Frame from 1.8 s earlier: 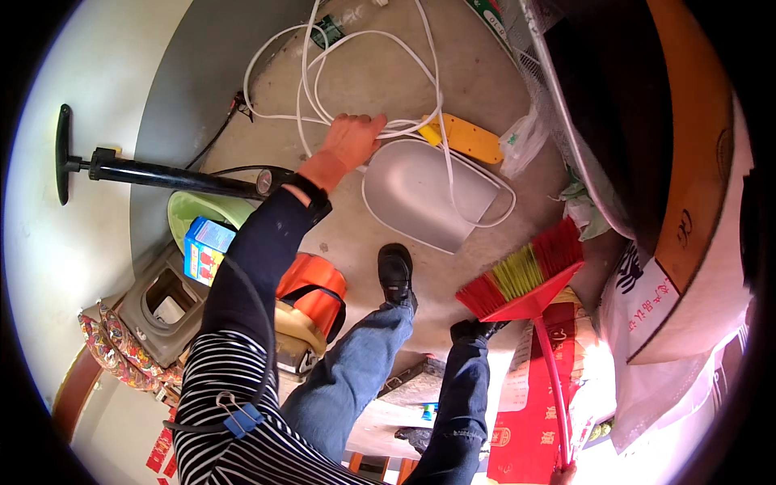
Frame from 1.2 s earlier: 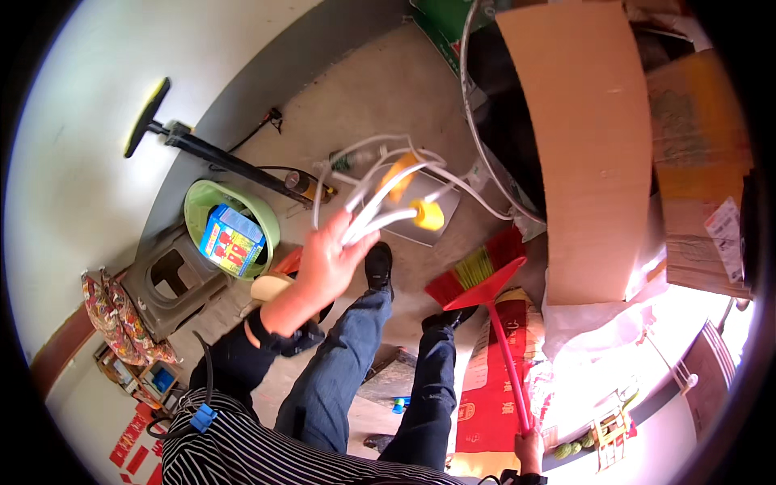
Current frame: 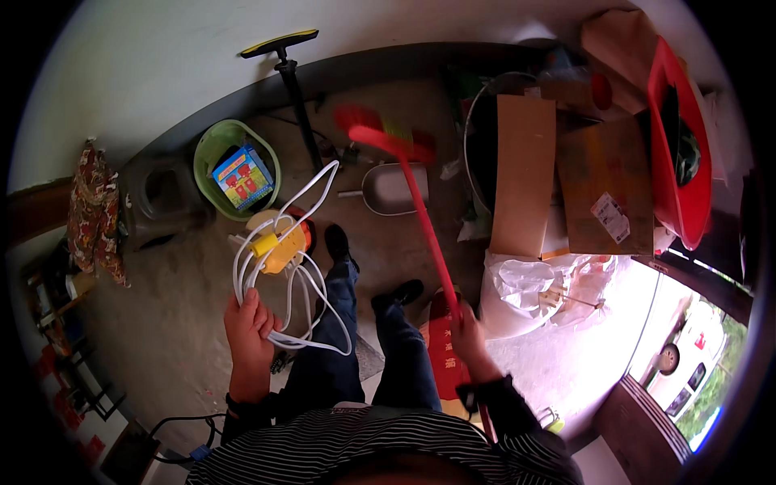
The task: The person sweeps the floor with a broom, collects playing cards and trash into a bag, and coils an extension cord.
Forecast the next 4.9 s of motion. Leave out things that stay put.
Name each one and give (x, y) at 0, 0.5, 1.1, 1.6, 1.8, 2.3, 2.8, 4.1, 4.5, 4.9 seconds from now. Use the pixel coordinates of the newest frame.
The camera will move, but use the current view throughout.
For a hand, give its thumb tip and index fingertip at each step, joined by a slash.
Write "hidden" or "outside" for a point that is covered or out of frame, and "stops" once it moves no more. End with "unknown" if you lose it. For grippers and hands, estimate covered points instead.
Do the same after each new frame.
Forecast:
white extension cord with yellow socket: (279, 261) (248, 225) (236, 192) (239, 194) (226, 201) (236, 202) (262, 191) hidden hidden (716, 315)
red broom: (401, 158) (402, 154) (406, 201) (393, 91) (383, 119) (404, 97) (428, 222) (449, 299) (445, 278) (436, 280)
metal scoop: (392, 189) (391, 188) (390, 245) stops
clear plastic bottle with green label: (352, 155) (349, 165) (345, 179) (370, 179) (371, 168) (416, 141) stops
left hand: (250, 290)/(253, 303) (229, 261)/(228, 269) (220, 226)/(221, 235) (225, 231)/(222, 240) (216, 237)/(214, 245) (225, 241)/(224, 248) (268, 225)/(271, 222) unknown
right hand: (454, 321)/(460, 300) (434, 274)/(443, 249) (463, 328)/(462, 301) (449, 179)/(445, 158) (461, 215)/(455, 193) (452, 195)/(452, 179) (466, 334)/(467, 314) (429, 378)/(442, 359) (412, 366)/(414, 352) (427, 368)/(428, 357)

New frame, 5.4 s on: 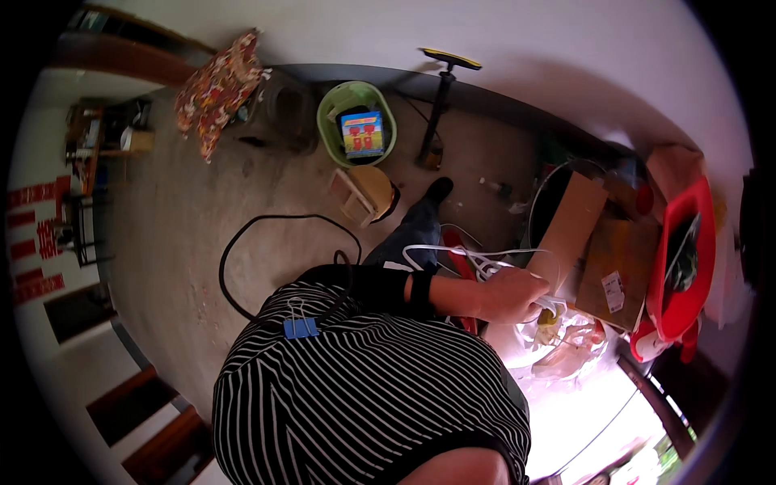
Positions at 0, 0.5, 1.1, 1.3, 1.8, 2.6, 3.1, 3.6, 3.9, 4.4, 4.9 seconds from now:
white extension cord with yellow socket: (497, 269) (446, 180) (284, 107) (255, 117) (254, 173) (234, 259) (225, 263) (257, 243) (229, 258) (214, 225) (182, 194)
red broom: (462, 269) (476, 261) (482, 254) (472, 224) (475, 179) (495, 198) (465, 195) (451, 172) stops
left hand: (535, 311)/(534, 300) (450, 202)/(446, 194) (273, 108)/(274, 111) (243, 126)/(243, 131) (239, 177)/(239, 178) (220, 255)/(225, 258) (208, 269)/(212, 270) (241, 250)/(243, 247) (192, 237)/(195, 244) (199, 248)/(201, 224) (158, 233)/(171, 215)
right hand: (482, 361)/(484, 354) (478, 348)/(480, 342) (486, 332)/(487, 327) (503, 305)/(503, 297) (554, 173)/(557, 178) (556, 148)/(559, 153) (512, 107)/(515, 105) (274, 259)/(258, 211) (264, 295)/(253, 239) (252, 254)/(240, 201) (205, 209)/(193, 185)

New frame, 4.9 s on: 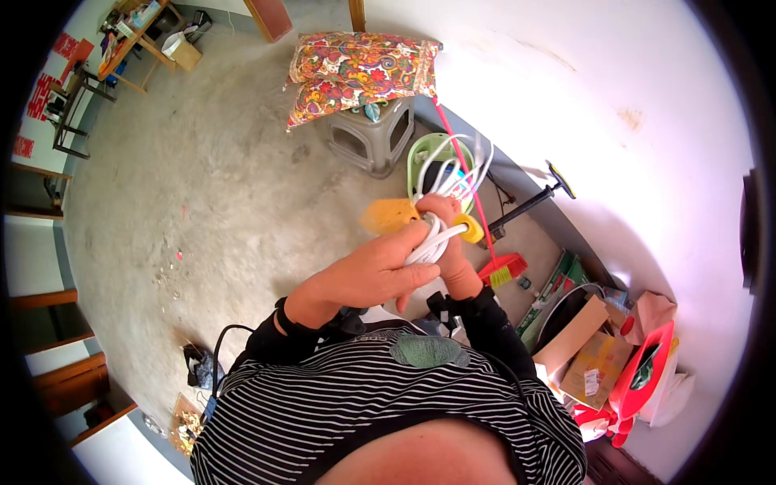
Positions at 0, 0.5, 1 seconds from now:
white extension cord with yellow socket: (434, 221) (300, 179) (256, 111)
left hand: (435, 274)/(442, 250) (295, 209)/(305, 183) (245, 134)/(246, 126)
right hand: (405, 236)/(419, 206) (299, 217)/(294, 178) (261, 141)/(251, 97)

